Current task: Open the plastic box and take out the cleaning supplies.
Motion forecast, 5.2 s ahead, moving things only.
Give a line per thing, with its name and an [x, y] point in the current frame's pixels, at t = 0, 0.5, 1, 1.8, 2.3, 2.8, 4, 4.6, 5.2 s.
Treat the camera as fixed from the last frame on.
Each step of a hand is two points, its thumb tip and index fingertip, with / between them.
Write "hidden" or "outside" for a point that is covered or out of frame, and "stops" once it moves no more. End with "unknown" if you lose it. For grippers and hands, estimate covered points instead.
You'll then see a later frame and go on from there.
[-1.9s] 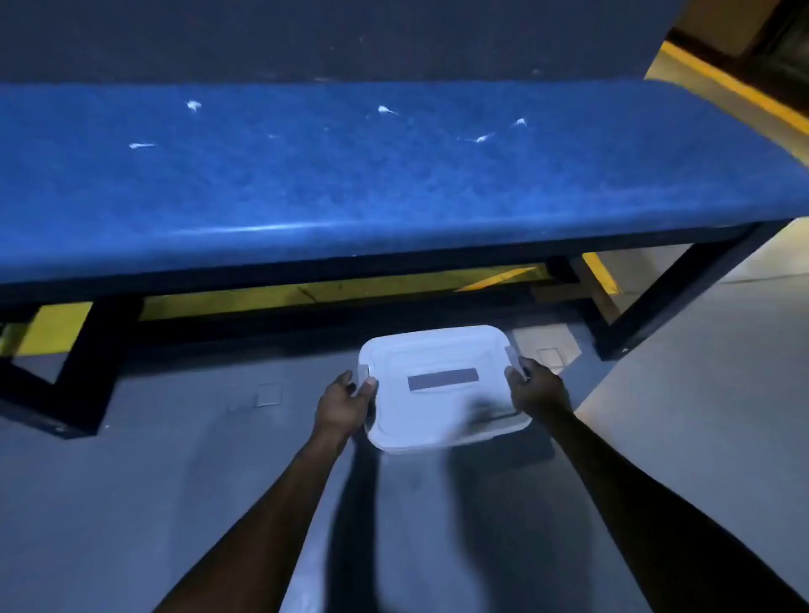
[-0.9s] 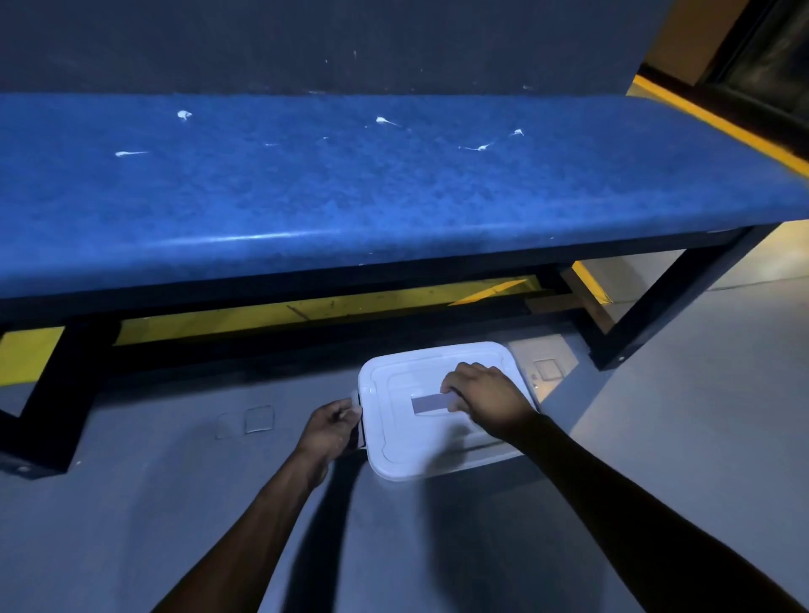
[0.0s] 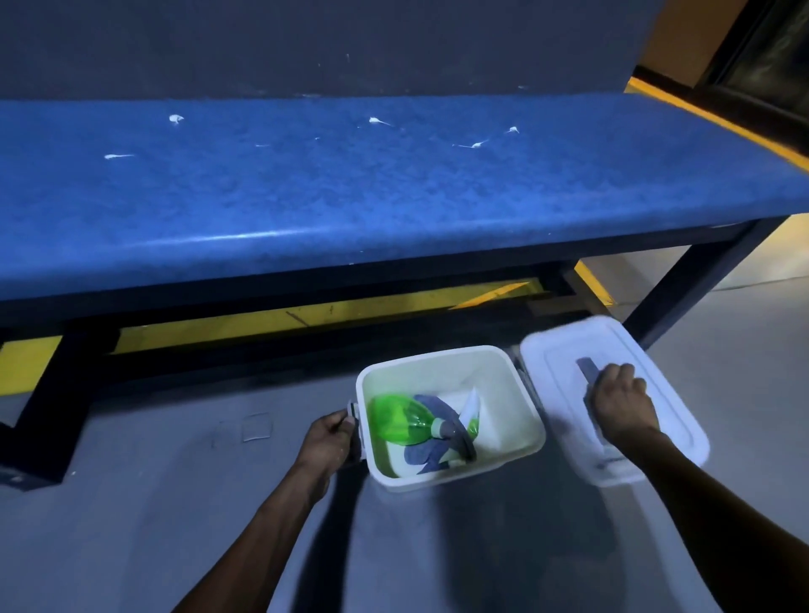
white plastic box lid: [612, 398] [571, 457] [542, 466] stops
green spray bottle: [411, 421] [411, 421] [408, 421] [231, 428] [191, 498] stops
blue rag: [431, 442] [431, 442] [431, 442] [431, 442] [419, 433] [412, 427] [251, 460] [189, 485] [189, 485]
white and green tube: [469, 417] [469, 417] [469, 417] [469, 417] [469, 417] [469, 417] [431, 426] [422, 427] [279, 393]
left hand: [351, 418]/[366, 427] [354, 419]/[367, 426] [300, 429]/[305, 405] [248, 432]/[234, 411] [202, 521]/[201, 456] [123, 426]/[133, 393] [250, 452]/[274, 407] [246, 382]/[256, 344] [310, 396]/[317, 386]
right hand: [611, 384]/[622, 394] [554, 439]/[568, 416] [444, 437]/[451, 418] [347, 363]/[360, 348] [416, 446]/[428, 415] [424, 405]/[439, 406] [430, 443]/[422, 420] [422, 439]/[427, 425] [321, 335]/[328, 337]

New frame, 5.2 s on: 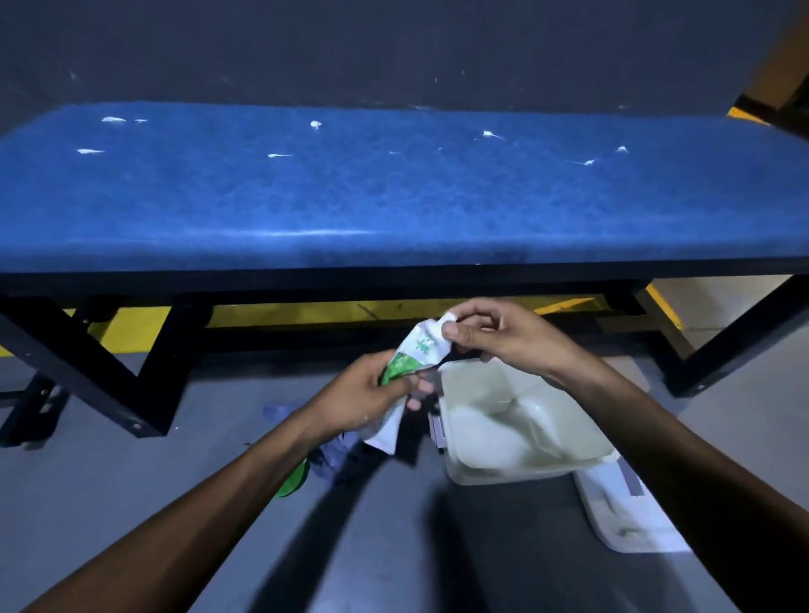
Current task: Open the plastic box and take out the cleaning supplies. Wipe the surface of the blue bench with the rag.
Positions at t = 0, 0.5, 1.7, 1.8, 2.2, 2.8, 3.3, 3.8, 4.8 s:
blue rag: [334, 449] [334, 449] [313, 424] [311, 423] [278, 208] [201, 89] [38, 111] [73, 93] [6, 104]
white and green tube: [404, 373] [379, 491] [365, 437] hidden hidden hidden hidden hidden hidden
left hand: [419, 380]/[427, 372] [380, 501]/[376, 500] [217, 185]/[217, 153] [216, 186]/[217, 153] [220, 188]/[218, 151] [44, 160]/[34, 134] [23, 165]/[4, 129] [9, 160]/outside [1, 166]/outside
right hand: [446, 325]/[444, 328] [438, 344]/[438, 347] unknown

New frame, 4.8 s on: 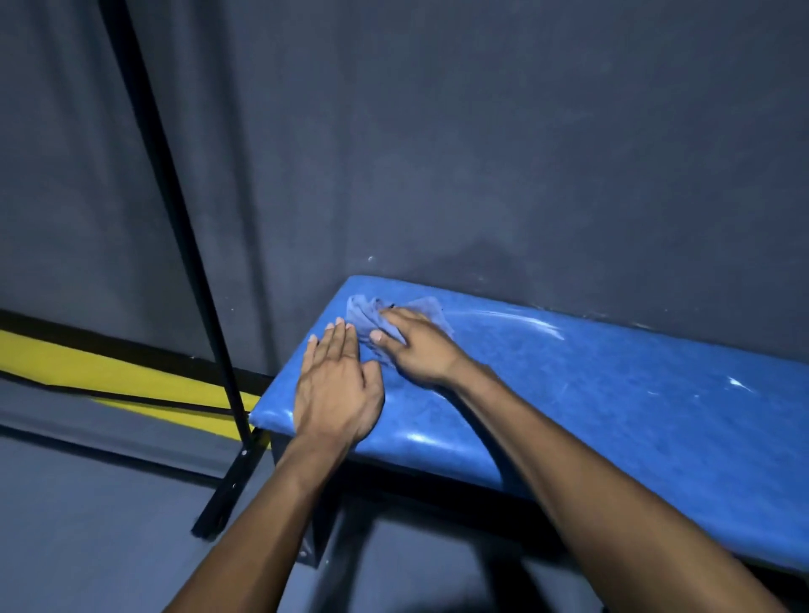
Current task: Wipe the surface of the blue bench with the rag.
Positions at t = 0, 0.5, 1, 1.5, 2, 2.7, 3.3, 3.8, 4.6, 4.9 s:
blue rag: [386, 321] [565, 329] [502, 396] [433, 309] [551, 354] [565, 391] [542, 400] [764, 431] outside outside
left hand: [366, 362]/[346, 325] [366, 360]/[354, 327] [362, 362]/[353, 331] [364, 361]/[341, 313] [371, 362]/[356, 329] [380, 369]/[364, 336] [395, 370]/[379, 336] [696, 418]/[659, 378] [676, 416]/[653, 370] [679, 415]/[648, 369]
right hand: [377, 333]/[376, 332] [549, 330]/[551, 342] [504, 414]/[494, 391] [422, 322]/[419, 328] [543, 362]/[541, 371] [563, 408]/[553, 389] [544, 419]/[534, 399] [737, 453]/[726, 421] outside/[804, 434] outside

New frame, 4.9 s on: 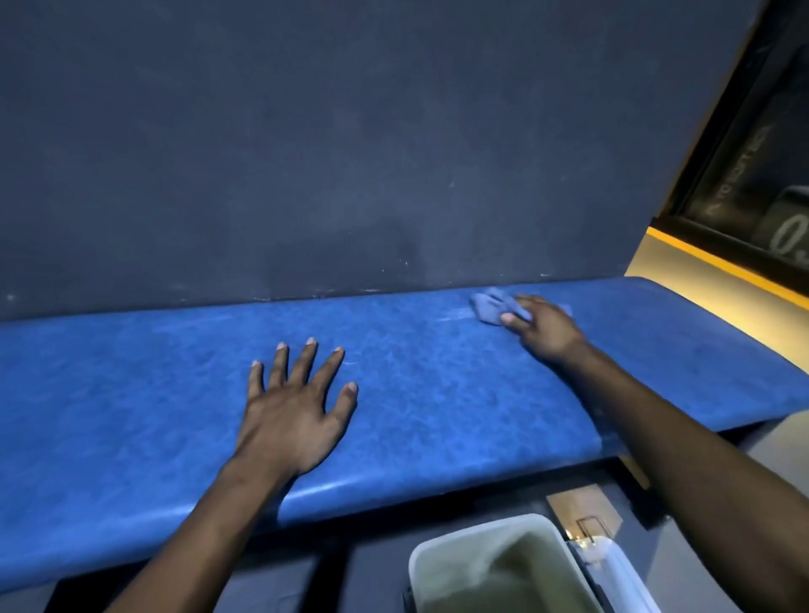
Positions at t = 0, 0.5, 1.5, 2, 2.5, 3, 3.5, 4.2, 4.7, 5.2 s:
blue rag: [508, 307] [421, 342] [391, 388] [378, 322] [450, 338] [424, 365] [393, 390] [431, 385] [530, 311] [594, 315]
left hand: [350, 384]/[337, 343] [351, 382]/[320, 341] [317, 384]/[305, 345] [242, 414]/[225, 363] [238, 413]/[224, 362] [238, 414]/[219, 362] [235, 414]/[214, 361] [232, 419]/[232, 369] [422, 403]/[396, 353] [465, 390]/[449, 344]
right hand: [503, 317]/[506, 321] [427, 354]/[424, 334] [392, 418]/[389, 392] [357, 332]/[364, 318] [444, 337]/[443, 335] [427, 382]/[422, 363] [402, 416]/[394, 392] [434, 413]/[428, 388] [508, 317]/[511, 323] [585, 320]/[589, 330]

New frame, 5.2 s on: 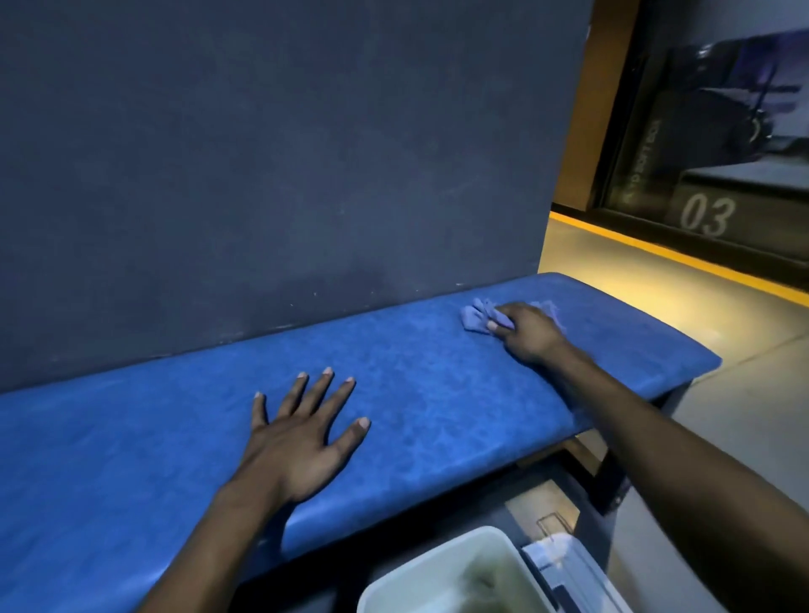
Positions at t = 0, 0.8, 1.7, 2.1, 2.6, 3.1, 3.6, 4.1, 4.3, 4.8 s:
blue rag: [498, 317] [450, 353] [109, 482] [156, 386] [241, 411] [92, 489] [112, 529] [184, 500] [224, 379] [160, 483]
left hand: [363, 418]/[350, 372] [351, 432]/[341, 387] outside outside outside outside outside outside outside outside
right hand: [491, 323]/[496, 332] [447, 364]/[453, 371] [4, 557]/outside [36, 431]/[76, 414] [150, 455]/[163, 437] outside [40, 582]/outside [132, 529]/[67, 534] [202, 399]/[173, 402] [44, 577]/[74, 521]

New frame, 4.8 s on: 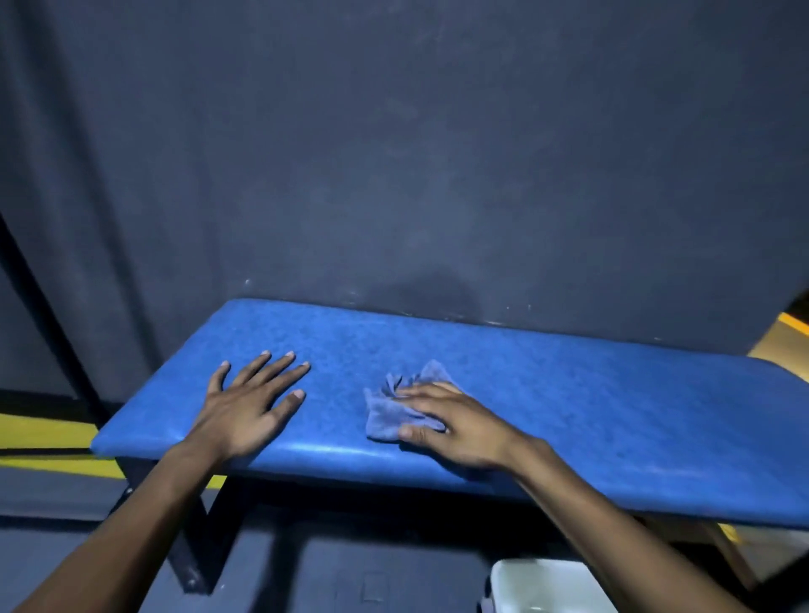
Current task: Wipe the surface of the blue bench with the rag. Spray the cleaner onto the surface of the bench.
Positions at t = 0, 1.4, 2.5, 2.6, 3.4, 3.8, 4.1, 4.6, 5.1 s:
green spray bottle: hidden outside hidden hidden hidden [301, 410] [299, 400] [390, 407] [438, 420]
blue rag: [404, 404] [425, 612] stops
left hand: [298, 390]/[307, 363] [292, 597]/[295, 556] unknown
right hand: [401, 430]/[396, 405] outside [481, 399]/[489, 385] [487, 401]/[493, 387] [494, 401]/[495, 387] [494, 402]/[494, 389] [494, 402]/[494, 389] [491, 412]/[493, 388] [607, 437]/[607, 410]

